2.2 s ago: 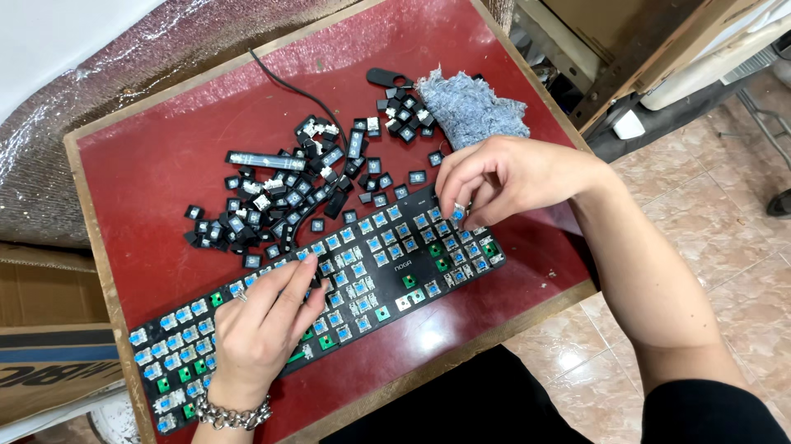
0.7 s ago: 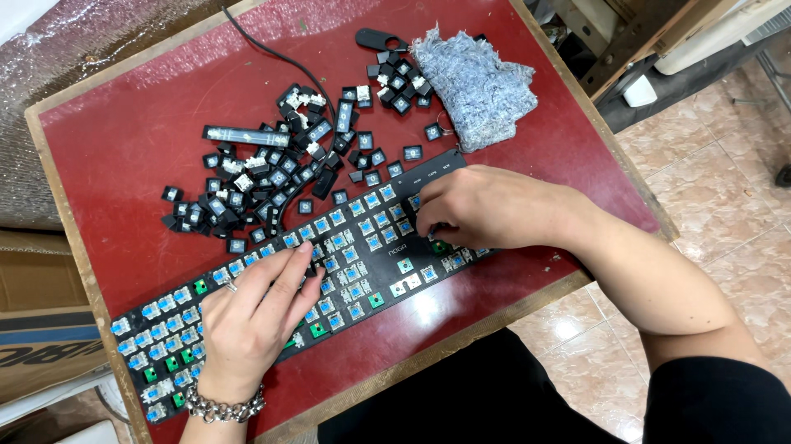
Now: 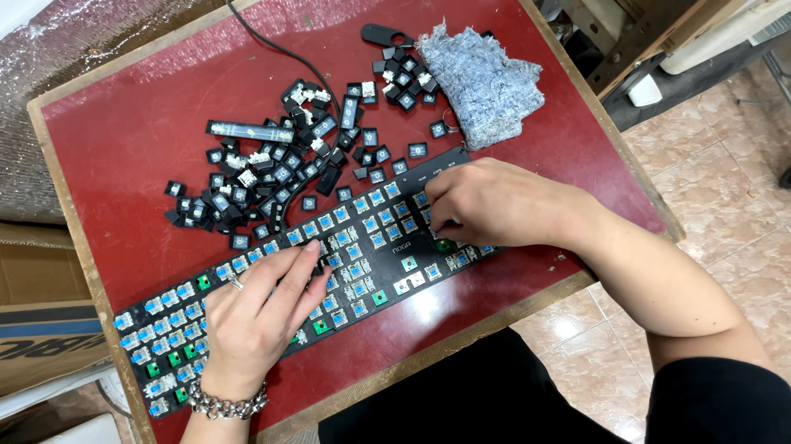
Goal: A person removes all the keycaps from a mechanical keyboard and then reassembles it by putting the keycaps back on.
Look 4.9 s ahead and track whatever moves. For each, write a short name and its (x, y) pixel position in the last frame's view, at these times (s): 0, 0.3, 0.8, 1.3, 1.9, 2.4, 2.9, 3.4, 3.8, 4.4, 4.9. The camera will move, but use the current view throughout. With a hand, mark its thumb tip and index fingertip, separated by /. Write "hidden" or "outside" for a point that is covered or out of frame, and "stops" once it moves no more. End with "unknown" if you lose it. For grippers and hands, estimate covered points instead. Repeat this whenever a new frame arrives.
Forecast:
blue keyboard switch: hidden hidden hidden hidden (371, 102) (351, 267) (366, 249) (382, 231) (392, 245) (390, 276) (377, 290)
black keycap: (319, 266) (313, 263) hidden hidden hidden hidden hidden (287, 268) (283, 261) stops
left hand: (324, 269)/(313, 246) (318, 263)/(307, 242) (262, 234)/(244, 209) (300, 249)/(284, 214) (309, 264)/(300, 238) (342, 287)/(336, 264) (348, 294)/(347, 275) (300, 264)/(278, 243) (296, 255)/(281, 235) (287, 259)/(280, 237) (287, 259)/(281, 237)
right hand: (441, 232)/(446, 234) (440, 237)/(442, 234) (421, 240)/(413, 235) (397, 156)/(391, 150) (379, 107)/(370, 89) (370, 270)/(353, 257) (361, 294)/(351, 278) (389, 236)/(368, 224) (404, 261)/(377, 247) (409, 266)/(384, 269) (393, 289)/(378, 287)

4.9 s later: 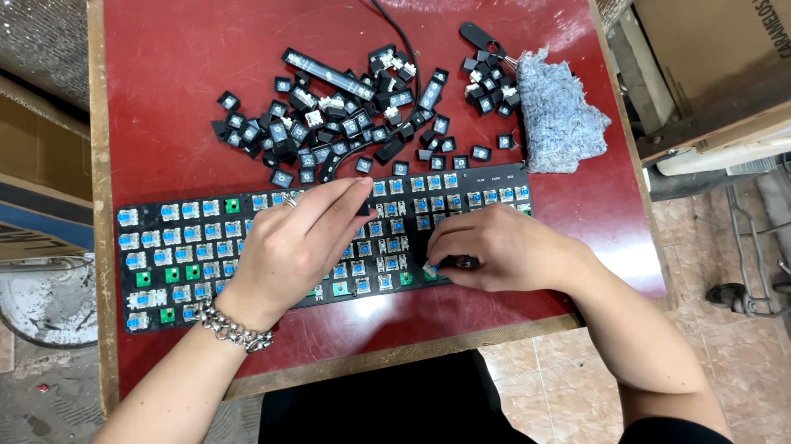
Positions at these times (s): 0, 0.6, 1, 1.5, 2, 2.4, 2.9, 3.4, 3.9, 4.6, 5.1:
blue keyboard switch: (430, 268) (444, 256) stops
black keycap: (365, 207) (368, 211) (368, 210) (370, 211) (371, 212) (372, 213) (374, 214) (336, 186) (362, 169) stops
left hand: (363, 208)/(371, 185) (365, 211)/(370, 192) (363, 212)/(368, 191) (366, 213)/(374, 195) (367, 214)/(375, 198) (368, 216)/(374, 200) (373, 216)/(378, 199) (347, 197)/(339, 170) (315, 172)/(323, 130) (354, 192)/(365, 152) (412, 254)/(420, 226)
right hand: (440, 273)/(427, 267) (452, 262)/(447, 254) (457, 260)/(451, 251) (453, 262)/(444, 252) (454, 263)/(444, 255) (451, 261)/(444, 253) (449, 257)/(444, 254) (460, 235)/(455, 218) (508, 124)/(506, 112) (508, 117)/(505, 96) (427, 249)/(438, 235)

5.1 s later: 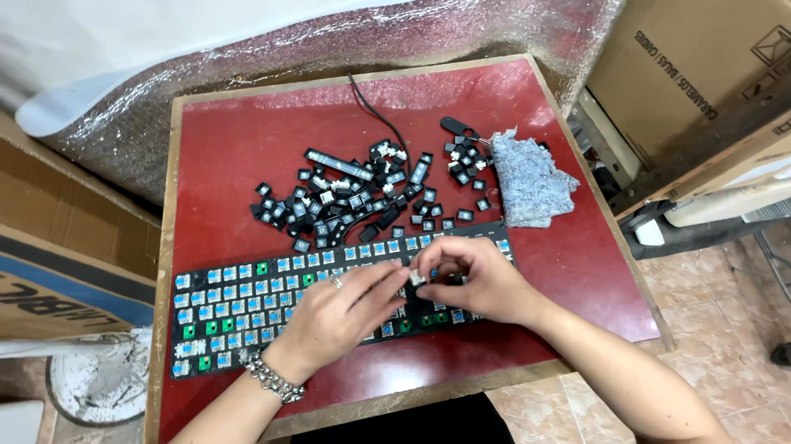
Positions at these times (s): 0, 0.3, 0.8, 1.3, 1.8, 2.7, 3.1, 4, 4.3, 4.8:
blue keyboard switch: (417, 277) (416, 281) (414, 287) (413, 294) (447, 272) (470, 297) stops
left hand: (403, 297)/(404, 272) (398, 297)/(410, 283) (400, 305)/(405, 293) (396, 311)/(400, 293) (366, 271)/(372, 264) (377, 269)/(383, 264) (378, 270)/(383, 265) (373, 269)/(382, 264) (373, 270)/(382, 265) (382, 272)/(391, 266)
right hand: (416, 294)/(423, 281) (409, 309)/(401, 279) (411, 306)/(407, 289) (415, 312)/(413, 292) (446, 285)/(439, 268) (476, 300)/(467, 297) (473, 301)/(469, 299) (480, 301)/(476, 296) (481, 300)/(480, 296) (480, 301)/(483, 300)

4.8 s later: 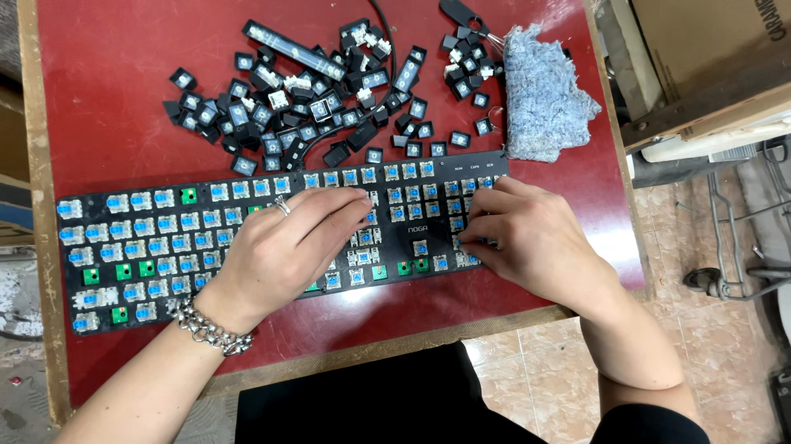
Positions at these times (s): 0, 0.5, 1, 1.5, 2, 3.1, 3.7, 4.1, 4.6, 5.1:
blue keyboard switch: hidden hidden hidden hidden hidden hidden hidden hidden (378, 239) (342, 191)
black keycap: hidden hidden hidden hidden hidden hidden (380, 221) (387, 221) (385, 227) (407, 140)
left hand: (358, 214)/(371, 206) (333, 192)/(343, 181) (296, 172)/(325, 135) (351, 235)/(378, 225) (338, 251)/(366, 236) (355, 237)/(369, 228) (358, 229)/(374, 221) (371, 236)/(388, 227) (375, 239)/(392, 230) (343, 195)/(348, 174)
right hand: (471, 246)/(475, 245) (508, 150)/(506, 142) (489, 162)/(481, 156) (403, 130)/(388, 118) (352, 103)/(354, 91) (368, 244)/(365, 213) (376, 243)/(377, 222) (384, 250)/(380, 224) (383, 258)/(379, 226) (416, 151)/(416, 116)

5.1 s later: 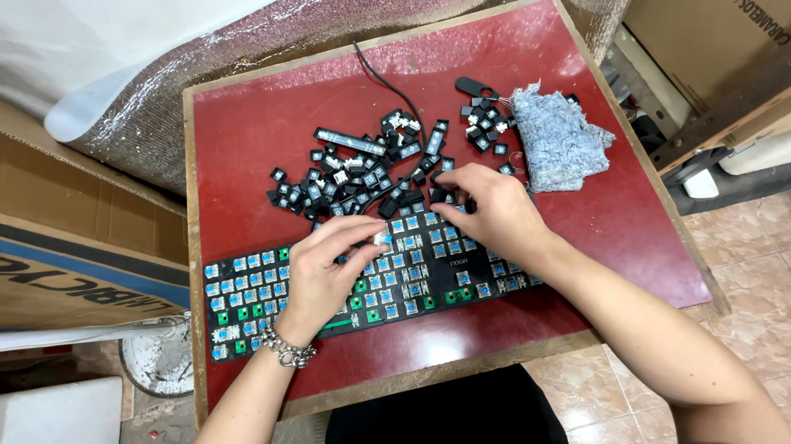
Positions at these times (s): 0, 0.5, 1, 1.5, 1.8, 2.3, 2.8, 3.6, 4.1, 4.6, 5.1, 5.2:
blue keyboard switch: (383, 238) (404, 255) (367, 275) (371, 276) (372, 276) (369, 277) (365, 279) (368, 275) stops
left hand: (385, 242)/(386, 225) (401, 268)/(404, 227) (310, 216)/(297, 171) (308, 214)/(295, 173) (308, 219)/(296, 178) (306, 220)/(298, 179) (306, 220)/(299, 181) (309, 220)/(299, 179) (308, 214)/(298, 174) (257, 195)/(262, 189) (249, 201)/(253, 202) (276, 204)/(257, 191)
right hand: (443, 202)/(438, 176) (402, 262)/(397, 260) (345, 288)/(339, 291) (348, 288)/(342, 292) (347, 285)/(341, 289) (344, 289)/(338, 290) (339, 291)/(334, 293) (346, 286)/(337, 285) (351, 284)/(341, 278) (367, 205)/(353, 200) (342, 176)/(338, 173) (340, 174)/(327, 157)

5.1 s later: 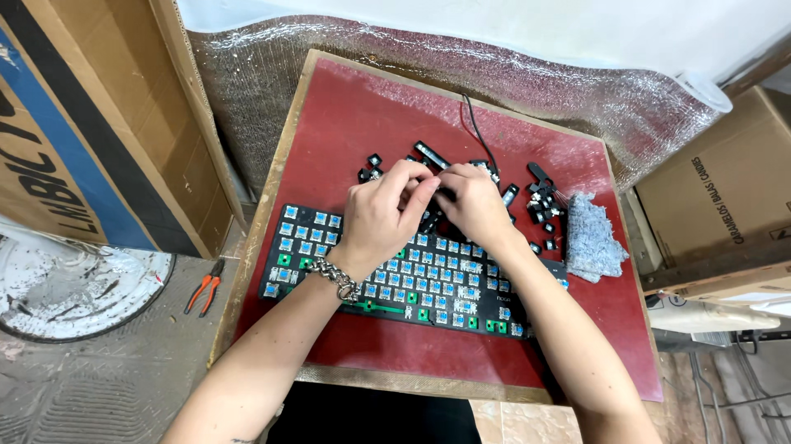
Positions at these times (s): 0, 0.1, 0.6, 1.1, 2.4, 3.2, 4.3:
blue keyboard switch: hidden (439, 183) (474, 252) (491, 234) (400, 260) (400, 262) (424, 247)
left hand: (432, 180)/(427, 181) (448, 193)/(436, 175) (466, 249)/(470, 243) (457, 223)/(468, 214) (407, 190)/(427, 169) stops
right hand: (436, 194)/(436, 190) (447, 192)/(447, 174) (467, 254)/(468, 235) (494, 240)/(494, 224) (405, 260)/(403, 253) (407, 260)/(403, 257) (470, 214)/(459, 199)

